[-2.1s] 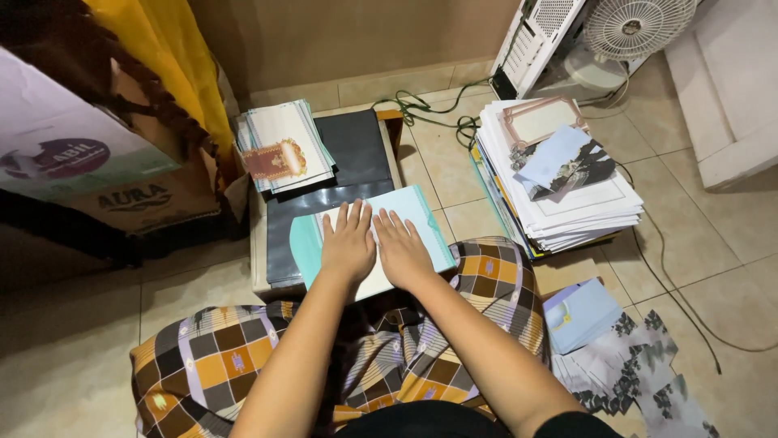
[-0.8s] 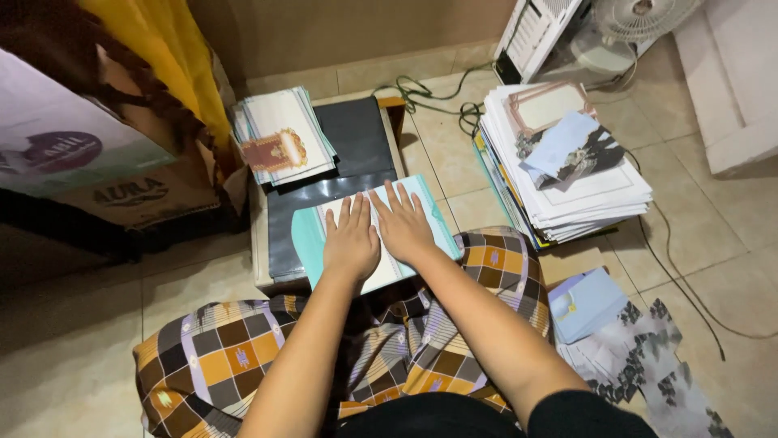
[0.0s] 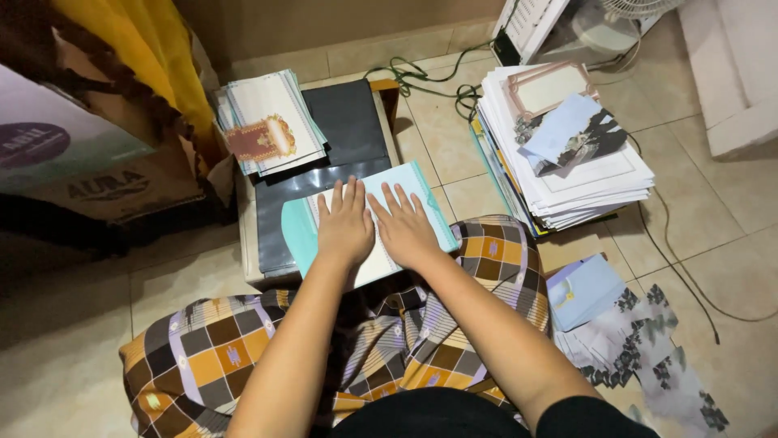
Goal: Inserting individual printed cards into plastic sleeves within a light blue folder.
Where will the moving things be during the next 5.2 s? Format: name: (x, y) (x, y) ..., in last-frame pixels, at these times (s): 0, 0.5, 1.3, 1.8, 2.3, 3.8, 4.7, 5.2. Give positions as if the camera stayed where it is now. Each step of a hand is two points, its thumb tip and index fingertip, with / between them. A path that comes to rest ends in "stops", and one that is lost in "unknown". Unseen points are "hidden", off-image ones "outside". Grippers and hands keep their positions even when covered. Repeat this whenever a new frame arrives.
cream and teal printed card: (350, 240) (350, 237) (350, 237) (352, 235) (346, 237) (333, 223) (321, 250) (324, 251)
left hand: (366, 213)/(358, 186) (368, 232)/(364, 206) (368, 243)/(366, 214) (370, 199)/(366, 174) (366, 236)/(361, 208) (301, 219)/(269, 184) (334, 228)/(330, 201) (332, 229)/(323, 202)
right hand: (380, 219)/(370, 198) (376, 211)/(366, 188) (372, 206)/(363, 182) (390, 245)/(379, 221) (393, 255)/(377, 229) (375, 239)/(376, 217) (380, 264)/(347, 238) (370, 243)/(349, 219)

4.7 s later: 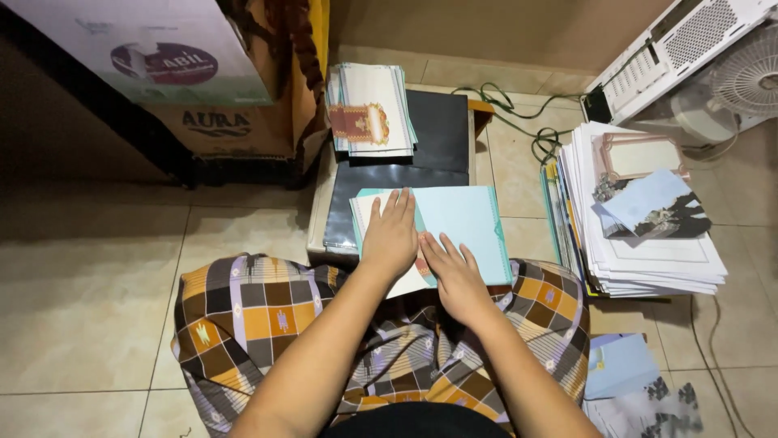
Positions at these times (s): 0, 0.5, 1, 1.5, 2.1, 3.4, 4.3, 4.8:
left hand: (410, 225)/(412, 199) (408, 226)/(406, 197) (408, 225)/(407, 196) (419, 237)/(418, 209) (422, 231)/(417, 203) (420, 224)/(415, 197) (425, 249)/(425, 219) (405, 223)/(413, 216)
right hand: (444, 273)/(420, 239) (440, 250)/(426, 222) (426, 215)/(413, 190) (440, 252)/(429, 225) (436, 252)/(429, 224) (444, 263)/(431, 235) (439, 241)/(430, 217) (448, 260)/(445, 219)

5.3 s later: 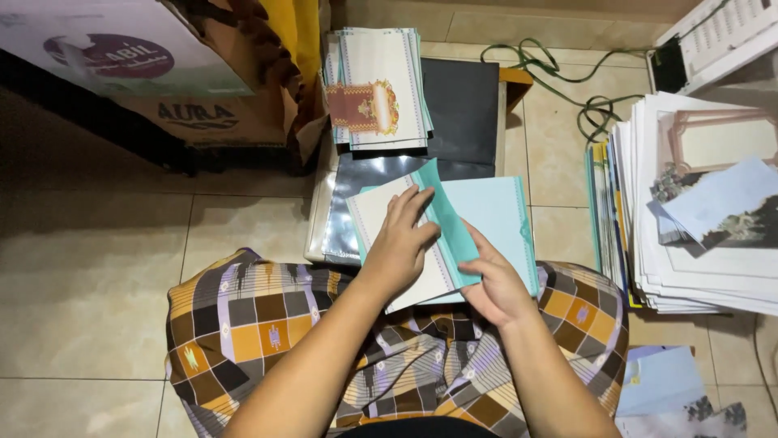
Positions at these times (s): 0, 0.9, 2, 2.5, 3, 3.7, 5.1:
cream and teal printed card: (408, 240) (394, 248) (392, 248) (393, 249) (392, 242) (398, 244) (396, 237)
left hand: (427, 229)/(435, 236) (413, 224)/(409, 195) (398, 221)/(390, 189) (419, 244)/(412, 209) (424, 217)/(415, 182) (431, 235)/(420, 200) (416, 222)/(405, 187)
right hand: (460, 268)/(455, 219) (446, 279)/(441, 228) (429, 247)/(411, 216) (426, 233)/(413, 200) (439, 257)/(435, 225) (443, 250)/(439, 219) (437, 226)/(414, 196)

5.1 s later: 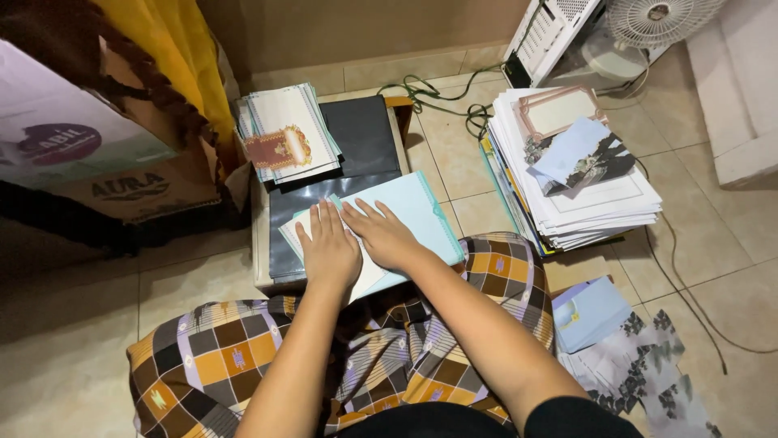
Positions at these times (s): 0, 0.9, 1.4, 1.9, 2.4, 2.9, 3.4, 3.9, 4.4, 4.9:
cream and teal printed card: (333, 251) (337, 254) (333, 245) (335, 248) (334, 248) (333, 250) (334, 249) (324, 256) (324, 258) (326, 271)
left hand: (347, 233)/(331, 207) (352, 221)/(340, 196) (354, 230)/(340, 205) (353, 232)/(342, 206) (357, 231)/(342, 208) (348, 228)/(332, 205) (369, 248)/(363, 238) (376, 290)/(368, 246) (327, 296)/(336, 267) (361, 305)/(359, 250)
right hand: (365, 231)/(339, 211) (378, 252)/(364, 228) (363, 228)/(346, 207) (367, 225)/(350, 204) (374, 240)/(358, 217) (386, 256)/(361, 238) (382, 204)/(374, 187) (386, 197)/(371, 188) (376, 208)/(367, 197) (372, 210)/(363, 198)

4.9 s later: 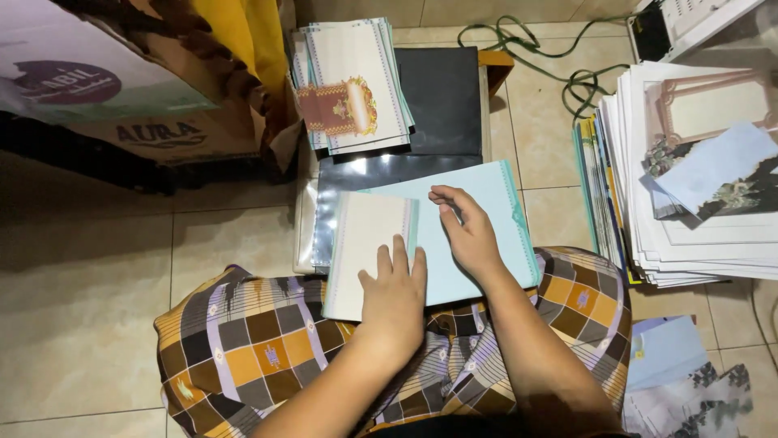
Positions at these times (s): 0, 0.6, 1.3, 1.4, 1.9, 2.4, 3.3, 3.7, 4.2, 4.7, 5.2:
cream and teal printed card: (371, 255) (350, 100) (347, 73) stops
cream and teal printed card: (438, 238) (438, 238) (438, 238) (438, 238) (434, 249) (429, 240) (448, 248) (442, 252) (428, 253) (422, 256) (416, 264)
stack of light blue unfolded cards: (435, 242) (435, 242) (435, 242) (435, 242) (433, 244) (419, 240) (469, 233) (463, 228) (446, 228) stops
left hand: (407, 311)/(414, 248) (342, 161)/(345, 116) (426, 199)/(416, 172) (431, 203)/(422, 176) (436, 247)/(442, 229) (429, 242)/(435, 230) (407, 231)/(411, 205) (397, 215)/(409, 209) (400, 218)/(383, 188) (433, 220)/(439, 189) (432, 218)/(436, 183)
right hand: (442, 210)/(433, 191) (437, 210)/(427, 191) (453, 217)/(442, 194) (494, 214)/(493, 183) (493, 254)/(518, 231) (454, 284)/(475, 261) (533, 241)/(521, 221) (497, 262)/(498, 255) (455, 258)/(452, 220) (463, 276)/(439, 237) (458, 249)/(441, 218)

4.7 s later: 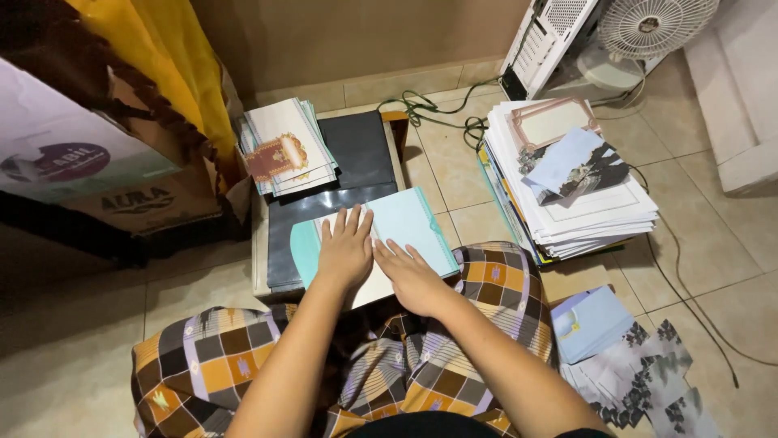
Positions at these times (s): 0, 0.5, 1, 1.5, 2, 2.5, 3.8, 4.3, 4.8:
left hand: (367, 238)/(369, 215) (365, 235)/(365, 211) (369, 238)/(365, 213) (373, 244)/(369, 218) (370, 238)/(363, 212) (369, 245)/(363, 219) (372, 255)/(369, 228) (366, 248)/(364, 224) (383, 264)/(389, 241)
right hand: (396, 273)/(372, 247) (389, 254)/(372, 234) (384, 245)/(371, 221) (388, 254)/(378, 229) (391, 263)/(381, 238) (381, 245)/(371, 222) (386, 234)/(371, 210) (393, 296)/(398, 278) (399, 277)/(394, 272)

